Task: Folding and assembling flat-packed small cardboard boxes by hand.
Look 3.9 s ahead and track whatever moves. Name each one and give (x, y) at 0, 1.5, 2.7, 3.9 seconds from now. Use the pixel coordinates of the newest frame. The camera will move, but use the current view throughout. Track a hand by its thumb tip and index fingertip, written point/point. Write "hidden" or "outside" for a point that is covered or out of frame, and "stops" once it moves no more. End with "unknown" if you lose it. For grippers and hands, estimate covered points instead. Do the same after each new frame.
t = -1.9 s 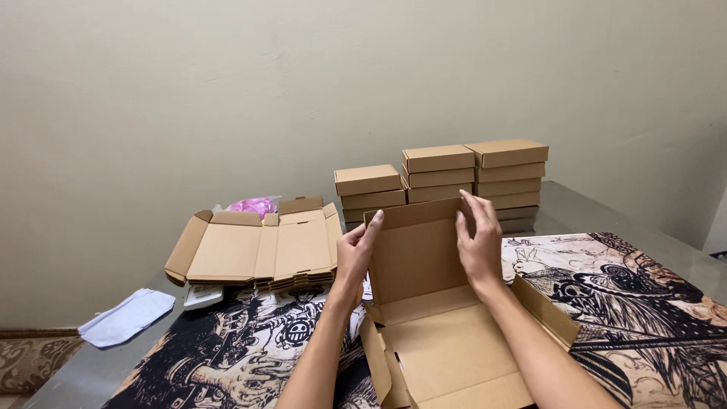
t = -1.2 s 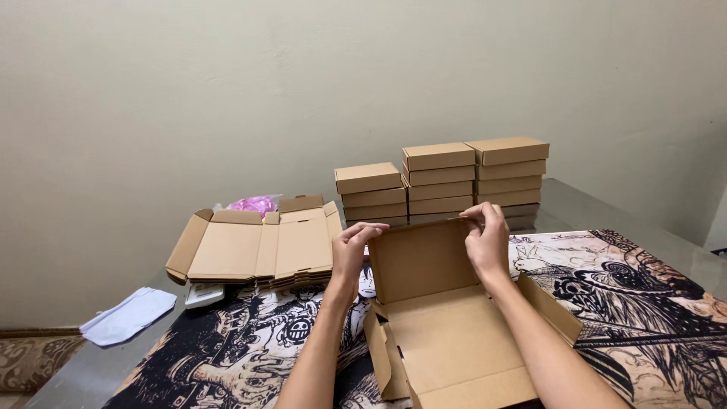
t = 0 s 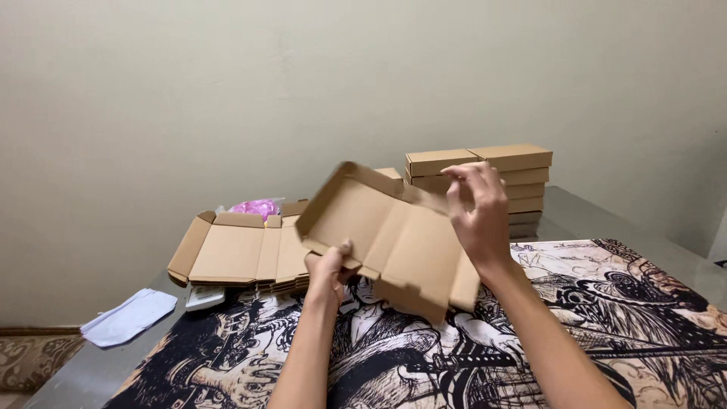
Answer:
brown folding cardboard box: (392, 239) (361, 204) (368, 205) (401, 191)
left hand: (351, 241)/(332, 245) (369, 245)/(357, 249) (340, 228)/(350, 245) (377, 221)/(384, 229)
right hand: (457, 181)/(445, 176) (427, 230)/(437, 201) (417, 271)/(419, 211) (428, 238)/(441, 220)

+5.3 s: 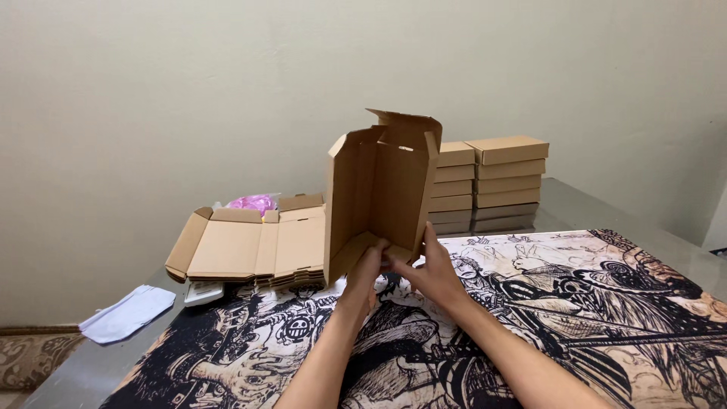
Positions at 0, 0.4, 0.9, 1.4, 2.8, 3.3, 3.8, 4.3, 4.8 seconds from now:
brown folding cardboard box: (381, 195) (393, 188) (413, 197) (402, 198) (356, 217) (349, 209) (353, 210) stops
left hand: (398, 235)/(390, 247) (375, 224)/(394, 259) (432, 248)/(439, 230) (406, 252)/(405, 234) (392, 250)/(380, 238) (385, 251)/(380, 241) (387, 249)/(383, 241) (391, 251)/(385, 237) (395, 252)/(386, 239)
right hand: (388, 257)/(416, 222) (415, 235)/(429, 222) (424, 233)/(436, 232) (422, 230)/(432, 230) (397, 247)/(396, 242) (391, 252)/(392, 247) (395, 254)/(398, 251) stops

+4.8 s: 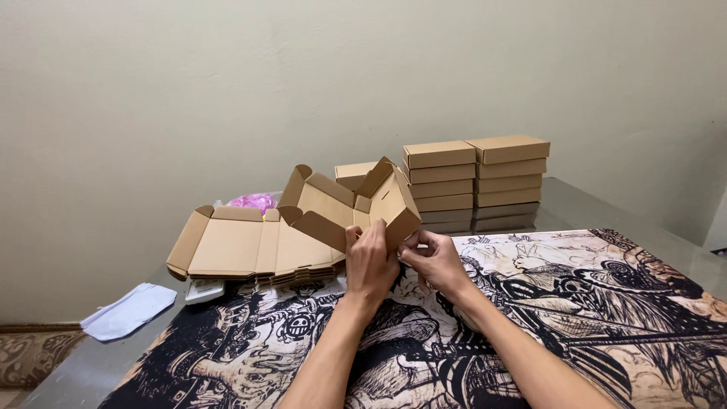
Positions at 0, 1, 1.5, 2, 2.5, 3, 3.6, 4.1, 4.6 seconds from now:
brown folding cardboard box: (359, 209) (362, 209) (361, 206) (411, 208) (433, 199) (431, 203) (428, 196) (425, 199) (423, 204)
left hand: (396, 251)/(387, 238) (399, 255)/(388, 240) (394, 249)/(383, 236) (425, 261)/(413, 243) (413, 246)/(388, 215) (397, 246)/(376, 199) (406, 232)/(384, 187) (418, 241)/(401, 196) (430, 243)/(413, 215)
right hand: (396, 251)/(400, 251) (399, 254)/(403, 253) (399, 248)/(401, 244) (469, 214)/(445, 221) (502, 207)/(471, 210) (507, 203)/(466, 207) (472, 204)/(443, 198) (460, 213)/(447, 197) (459, 207)/(455, 197)

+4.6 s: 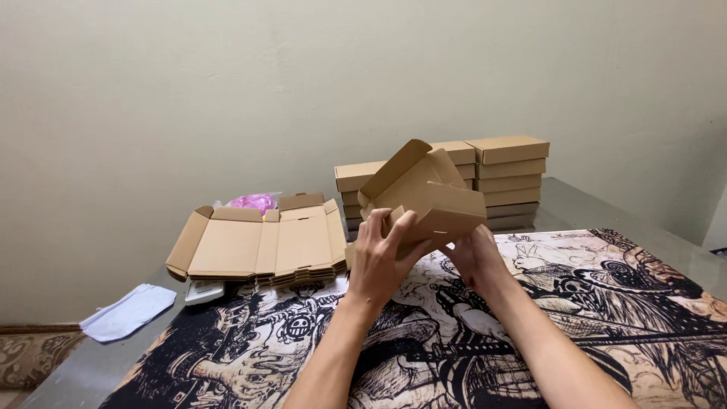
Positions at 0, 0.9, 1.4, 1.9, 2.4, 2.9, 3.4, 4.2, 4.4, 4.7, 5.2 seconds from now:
brown folding cardboard box: (423, 204) (423, 204) (431, 204) (435, 205) (432, 205) (430, 205) (430, 205) (426, 209) (437, 211) (434, 213) (415, 204)
left hand: (430, 243)/(413, 215) (428, 237)/(407, 228) (420, 233)/(389, 203) (419, 230)/(407, 210) (412, 225)/(406, 215) (409, 226)/(407, 218) (407, 223)/(407, 218) (433, 236)/(415, 242) (446, 250)/(428, 239) (451, 275)/(439, 242) (434, 260)/(434, 230)
right hand: (459, 207)/(455, 197) (464, 201)/(458, 197) (467, 199)/(466, 193) (470, 197)/(470, 193) (467, 198)/(468, 195) (466, 197)/(469, 190) (465, 201)/(469, 190) (457, 203)/(459, 196) (460, 202)/(462, 193) (450, 210)/(448, 196) (433, 218)/(429, 201)

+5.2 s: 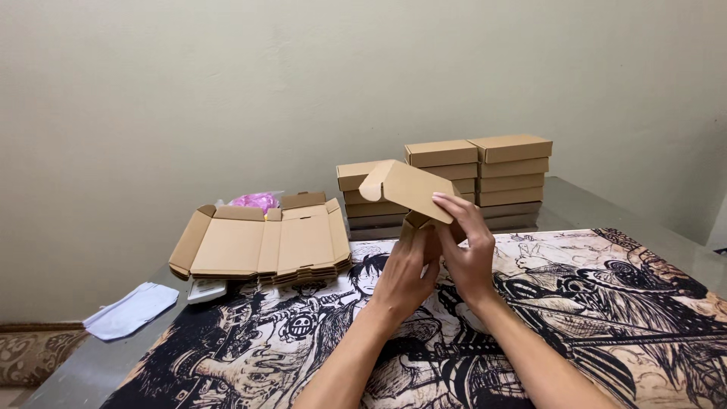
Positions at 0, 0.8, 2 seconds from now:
brown folding cardboard box: (418, 203) (394, 201) (391, 206)
left hand: (437, 259)/(437, 229) (407, 236)/(388, 205) (405, 236)/(385, 205)
right hand: (437, 217)/(432, 200) (409, 230)/(412, 229) (405, 236)/(406, 228)

